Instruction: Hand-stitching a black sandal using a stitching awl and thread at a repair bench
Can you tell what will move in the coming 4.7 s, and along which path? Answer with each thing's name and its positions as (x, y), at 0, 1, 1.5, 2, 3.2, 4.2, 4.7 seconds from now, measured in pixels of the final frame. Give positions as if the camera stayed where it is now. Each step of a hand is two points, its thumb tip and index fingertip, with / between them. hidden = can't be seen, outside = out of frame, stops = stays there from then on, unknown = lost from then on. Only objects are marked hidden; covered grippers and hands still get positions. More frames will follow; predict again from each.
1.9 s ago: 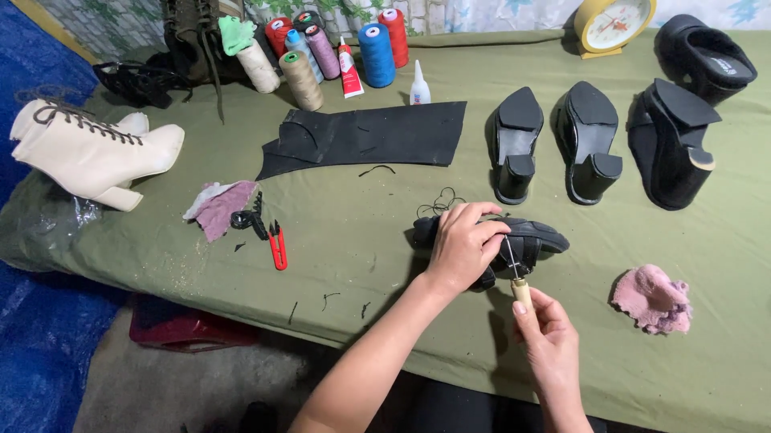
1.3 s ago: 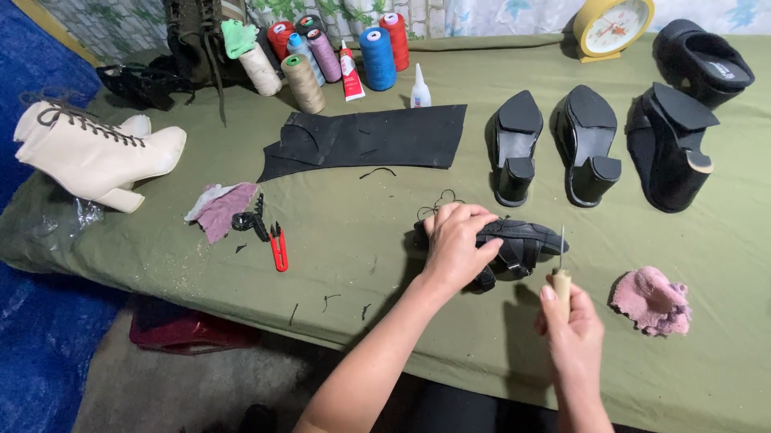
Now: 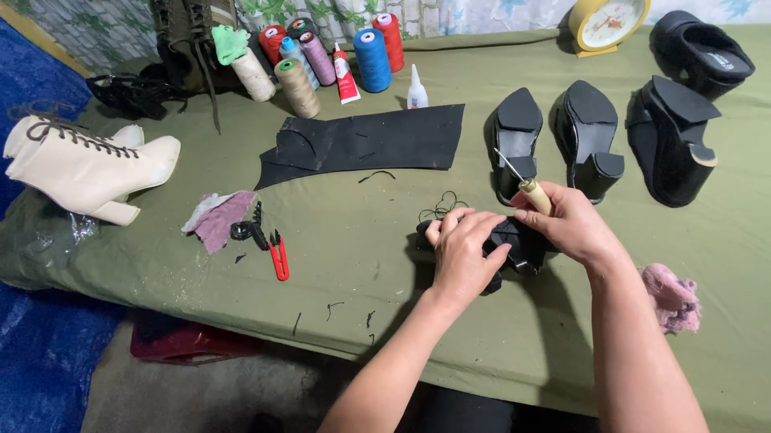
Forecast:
wooden-handled stitching awl: (531, 190) (555, 191) (548, 213) (538, 237) (567, 221) (574, 200) (580, 233)
right hand: (516, 219)/(517, 210) (523, 216)/(532, 203) (535, 233)/(539, 225) (527, 262)/(536, 261) (536, 235)/(544, 237) (553, 221)/(556, 216) (564, 258)/(562, 251)

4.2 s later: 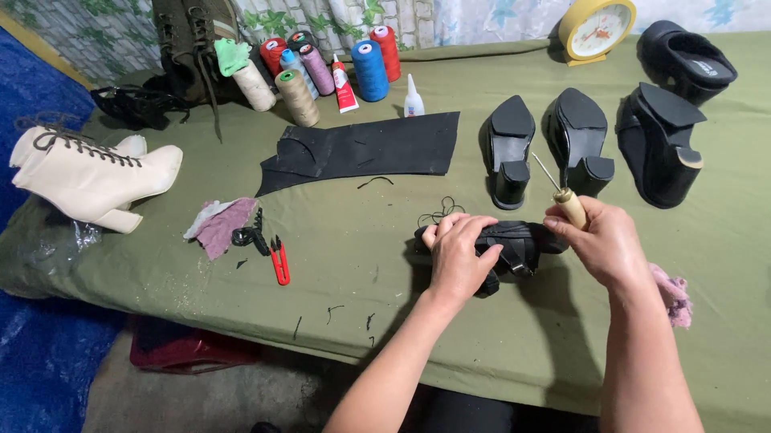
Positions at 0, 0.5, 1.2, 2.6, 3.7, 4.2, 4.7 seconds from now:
wooden-handled stitching awl: (566, 201) (573, 233) (561, 191) (559, 187) (574, 278) (550, 300) (529, 294)
left hand: (497, 248)/(494, 224) (498, 250)/(493, 230) (497, 248)/(490, 227) (526, 221)/(525, 219) (479, 240)/(484, 227) (485, 241)/(484, 220) (496, 243)/(495, 223)
right hand: (547, 222)/(549, 217) (558, 257)/(556, 251) (569, 210)/(559, 205) (549, 207)/(552, 202) (549, 290)/(549, 285) (548, 307)/(538, 308) (532, 298)/(521, 301)

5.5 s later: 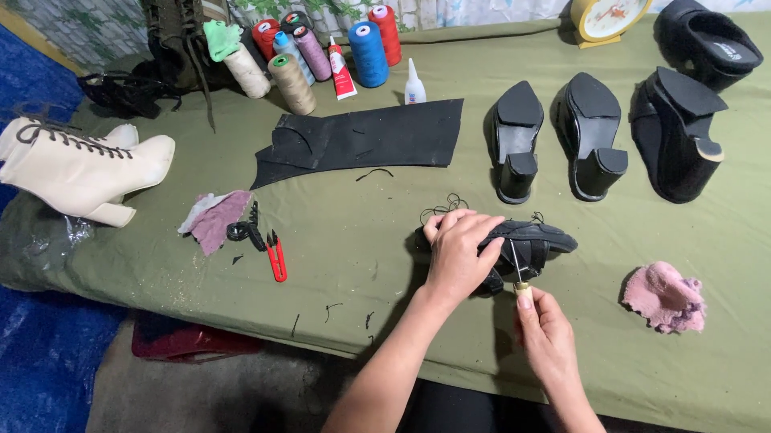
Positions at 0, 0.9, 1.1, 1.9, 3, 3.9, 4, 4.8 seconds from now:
wooden-handled stitching awl: (523, 290) (518, 282) (518, 283) (527, 279) (529, 277) (529, 279) (529, 279) (533, 275)
right hand: (523, 297)/(514, 298) (522, 289)/(510, 289) (524, 289)/(505, 284) (521, 292)/(537, 278) (524, 289)/(536, 275) (532, 284)/(528, 283) (536, 289)/(531, 287) (530, 287)/(542, 278)

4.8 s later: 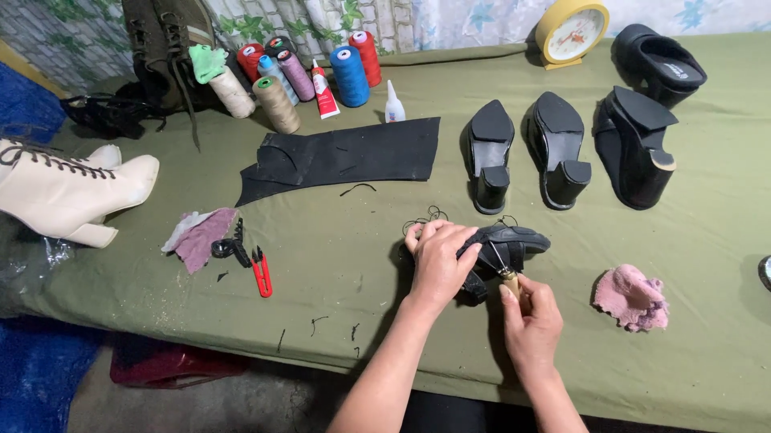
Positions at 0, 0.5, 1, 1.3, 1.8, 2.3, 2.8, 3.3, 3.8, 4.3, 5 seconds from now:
right hand: (507, 291)/(517, 282) (513, 286)/(498, 285) (501, 291)/(510, 288) (499, 288)/(500, 288) (501, 285)/(499, 285) (500, 285)/(498, 286) (501, 284)/(500, 283) (497, 285)/(498, 286) (500, 284)/(501, 283) (501, 278)/(501, 279) (500, 284)/(507, 282)

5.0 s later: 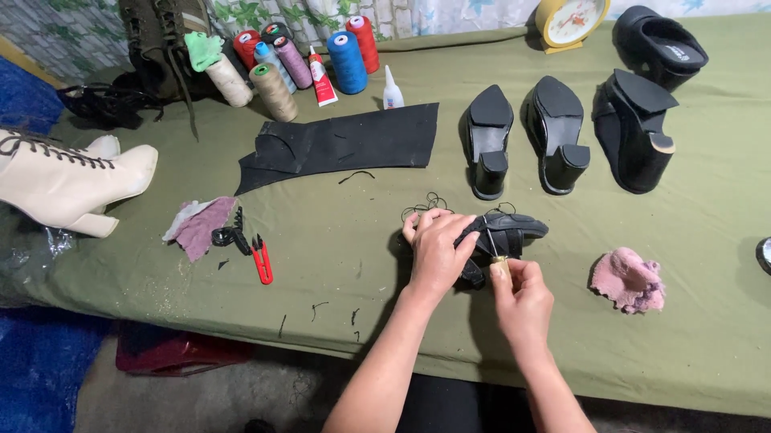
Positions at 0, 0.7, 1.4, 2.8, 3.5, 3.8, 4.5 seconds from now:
long black stitching thread: (429, 203) (429, 203) (504, 211) (426, 207) stops
left hand: (475, 234)/(474, 218) (466, 212)/(477, 194) (496, 215)/(491, 212) (476, 231)/(478, 209) (478, 233)/(481, 216) (480, 234)/(481, 219) (486, 226)/(485, 214)

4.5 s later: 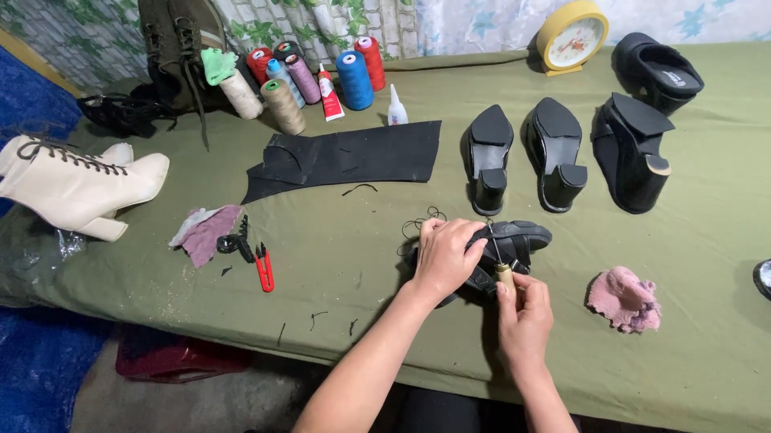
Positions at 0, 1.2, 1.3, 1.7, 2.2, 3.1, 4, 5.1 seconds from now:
long black stitching thread: (424, 220) (487, 223) (488, 223) (488, 222) (489, 230) (491, 234) (492, 221) (492, 221)
left hand: (482, 240)/(482, 228) (477, 222)/(486, 225) (475, 221)/(485, 226) (481, 218)/(484, 221) (472, 224)/(474, 238) (484, 232)/(482, 243) (484, 215)/(490, 223) (477, 212)/(487, 219)

